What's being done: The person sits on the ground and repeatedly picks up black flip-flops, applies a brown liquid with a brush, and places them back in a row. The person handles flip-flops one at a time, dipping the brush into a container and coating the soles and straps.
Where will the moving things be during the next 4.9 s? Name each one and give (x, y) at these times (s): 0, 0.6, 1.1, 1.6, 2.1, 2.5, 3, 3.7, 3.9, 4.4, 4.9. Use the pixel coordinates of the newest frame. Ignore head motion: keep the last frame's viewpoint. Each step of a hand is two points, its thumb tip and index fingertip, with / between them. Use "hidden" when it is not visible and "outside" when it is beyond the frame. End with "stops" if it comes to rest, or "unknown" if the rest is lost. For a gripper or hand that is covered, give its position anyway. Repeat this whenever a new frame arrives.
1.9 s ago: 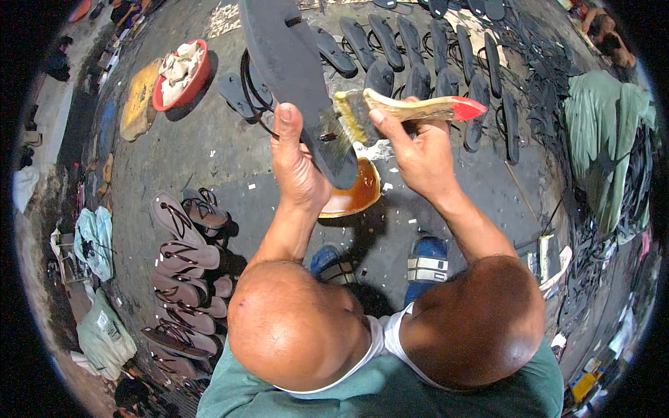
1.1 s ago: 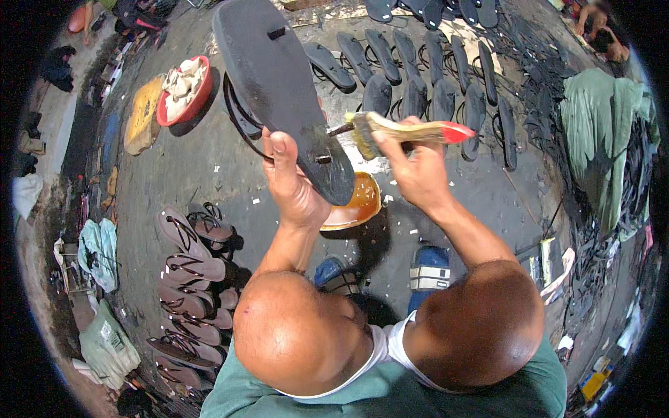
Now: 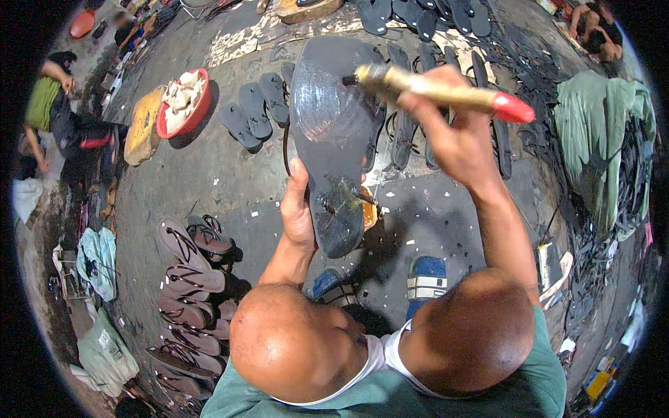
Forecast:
wooden brush with red tip: (441, 93) (377, 213) (375, 165) (461, 117) (349, 201) (369, 210) (389, 205) (408, 197) (394, 208) (374, 223) (374, 223)
black-soled flip-flop: (334, 144) (277, 143) (263, 131) (317, 135) (327, 142) stops
black-soled flip-flop: (194, 279) (194, 279) (194, 279) (194, 279) (194, 279) (194, 279) (203, 274) (172, 194) (212, 155) (295, 114) (296, 124)
brown flip-flop with black sole: (182, 245) (182, 245) (182, 245) (182, 245) (182, 245) (182, 245) (194, 247) (232, 224) stops
left hand: (287, 160)/(338, 146) (245, 146)/(286, 126) (231, 147)/(272, 114) (309, 125)/(318, 133) (256, 163)/(244, 163) (209, 266)/(190, 288) (202, 273)/(199, 269) (159, 215)/(176, 186) (189, 169)/(220, 143) (283, 136)/(296, 116) (284, 143)/(306, 123)
right hand: (401, 108)/(400, 94) (352, 226)/(346, 210) (360, 170)/(362, 161) (459, 115)/(453, 117) (355, 203)/(360, 191) (375, 216)/(381, 207) (386, 213)/(390, 207) (397, 204)/(397, 203) (392, 210)/(389, 221) (343, 173)/(343, 159) (342, 154)/(338, 150)

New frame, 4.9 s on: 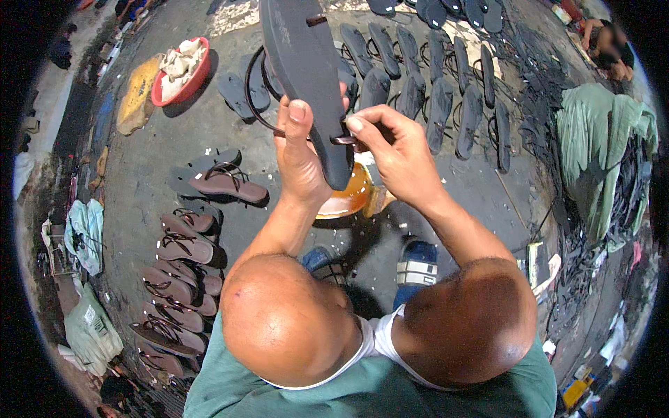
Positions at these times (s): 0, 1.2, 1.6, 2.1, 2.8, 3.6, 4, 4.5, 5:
wooden brush with red tip: (380, 199) (409, 178) (419, 169) (389, 140) (414, 169) (408, 180) (433, 78) (431, 100) (430, 92)
black-soled flip-flop: (308, 86) (281, 124) (289, 111) (291, 97) (286, 100) (297, 110) (336, 111) (336, 126) (349, 130)
left hand: (296, 102)/(319, 86) (252, 123)/(289, 111) (256, 116)/(297, 98) (265, 108)/(307, 89) (241, 104)/(293, 74) (262, 103)/(308, 90) (305, 126)/(346, 113) (295, 122)/(351, 116) (304, 119)/(355, 122)
right hand: (355, 121)/(349, 118) (397, 181)/(398, 172) (405, 177)/(405, 168) (366, 153)/(362, 139) (378, 183)/(373, 163) (386, 191)/(377, 170) (394, 75)/(392, 59) (397, 110)/(391, 93) (399, 94)/(399, 76)

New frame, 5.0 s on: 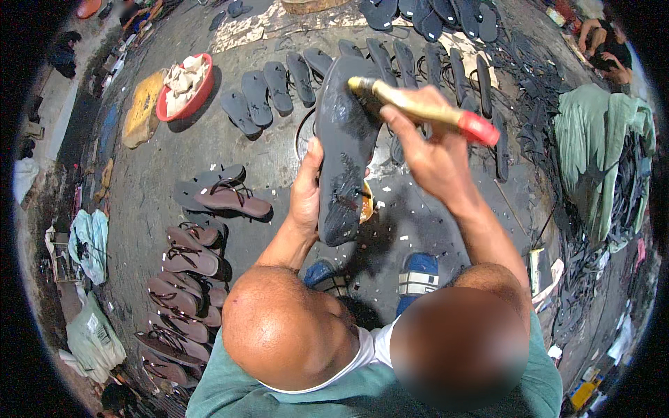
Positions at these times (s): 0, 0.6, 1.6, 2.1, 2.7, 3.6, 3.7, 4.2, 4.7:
wooden brush with red tip: (420, 109) (388, 209) (434, 160) (438, 162) (383, 180) (399, 178) (400, 143) (388, 143) (380, 187)
black-soled flip-flop: (345, 148) (286, 124) (305, 126) (304, 132) stops
brown flip-flop with black sole: (233, 202) (233, 202) (233, 202) (233, 202) (244, 226) (211, 178) (220, 148) (290, 103) (276, 116)
left hand: (303, 139)/(351, 140) (252, 115)/(290, 107) (325, 150)/(309, 165) (267, 162)/(256, 166) (251, 254)/(248, 246) (194, 184)/(222, 168) (194, 152)/(230, 131) (268, 115)/(306, 97) (240, 122)/(277, 94)
right hand: (391, 112)/(391, 94) (366, 222)/(358, 206) (426, 162)/(421, 160) (421, 165)/(420, 163) (369, 199)/(375, 184) (384, 189)/(380, 183) (386, 152)/(376, 147) (360, 149)/(357, 143) (353, 202)/(346, 186)

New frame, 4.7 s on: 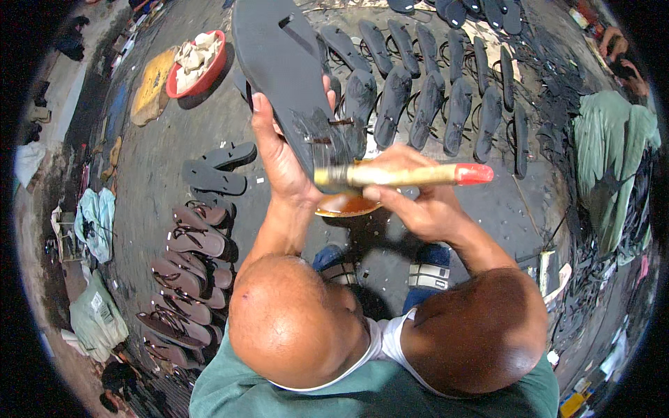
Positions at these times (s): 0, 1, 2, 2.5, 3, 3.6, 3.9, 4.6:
wooden brush with red tip: (402, 175) (449, 173) (464, 86) (489, 75) (405, 165) (467, 142) (384, 171) (409, 180)
brown flip-flop with black sole: (293, 92) (282, 93) (372, 108) (389, 120) (320, 113) (264, 137) (285, 132) (290, 131)
left hand: (252, 97)/(294, 69) (244, 97)/(283, 69) (334, 124)/(370, 117) (330, 119)/(382, 121) (292, 98)/(345, 94) (264, 121)/(279, 125) (280, 120)/(270, 130) (231, 176)/(227, 182)
right hand: (373, 188)/(367, 171) (412, 196)/(404, 175) (414, 85)/(416, 72) (453, 75)/(456, 59) (374, 179)/(372, 163) (456, 148)/(453, 133) (375, 181)/(377, 169) (392, 194)/(402, 186)

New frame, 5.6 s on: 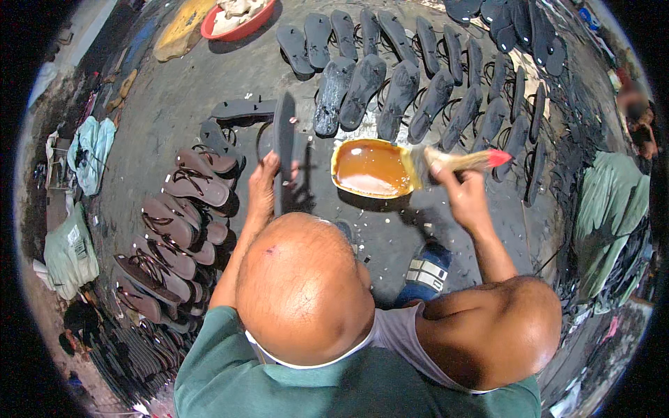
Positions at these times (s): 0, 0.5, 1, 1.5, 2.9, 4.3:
wooden brush with red tip: (455, 163) (478, 139) (458, 156) (517, 90) (421, 203) (439, 184)
black-soled flip-flop: (284, 146) (407, 62) (408, 70) (444, 95) (367, 90) (308, 103)
left hand: (276, 152)/(286, 148) (382, 68)/(399, 69) (364, 61)/(400, 66) (419, 104)/(432, 97) (333, 73)/(377, 80) (243, 143)/(235, 143)
right hand: (435, 169)/(431, 163) (456, 131)/(444, 120) (428, 157)/(431, 136) (492, 77)/(495, 71) (403, 207)/(399, 188) (425, 186)/(422, 175)

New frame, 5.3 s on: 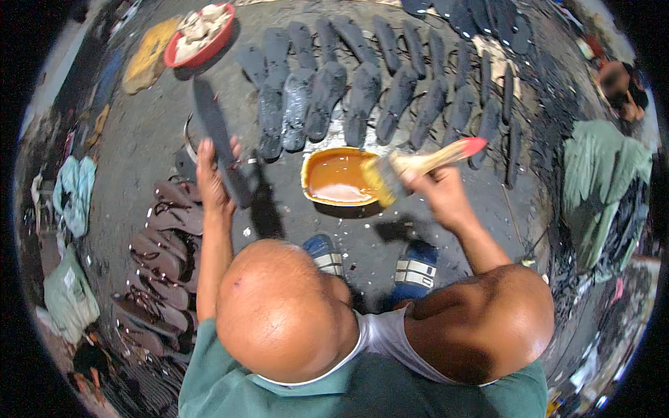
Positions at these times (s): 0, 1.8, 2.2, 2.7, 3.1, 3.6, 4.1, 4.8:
wooden brush with red tip: (423, 165) (516, 83) (508, 103) (490, 107) (424, 175) (433, 151) (497, 145) (367, 169)
black-soled flip-flop: (221, 141) (405, 107) (417, 137) (390, 115) (367, 95) (337, 68) (234, 120) (238, 133)
left hand: (210, 142)/(223, 134) (378, 128)/(399, 112) (388, 130)/(412, 129) (339, 111)/(387, 115) (319, 84)/(372, 83) (306, 74)/(347, 61) (224, 106)/(240, 111) (201, 172)/(180, 179)
right hand: (403, 176)/(396, 166) (463, 64)/(467, 59) (460, 82)/(474, 64) (450, 98)/(453, 84) (393, 173)/(394, 155) (397, 148)/(398, 139) (498, 146)/(488, 130) (363, 177)/(370, 154)

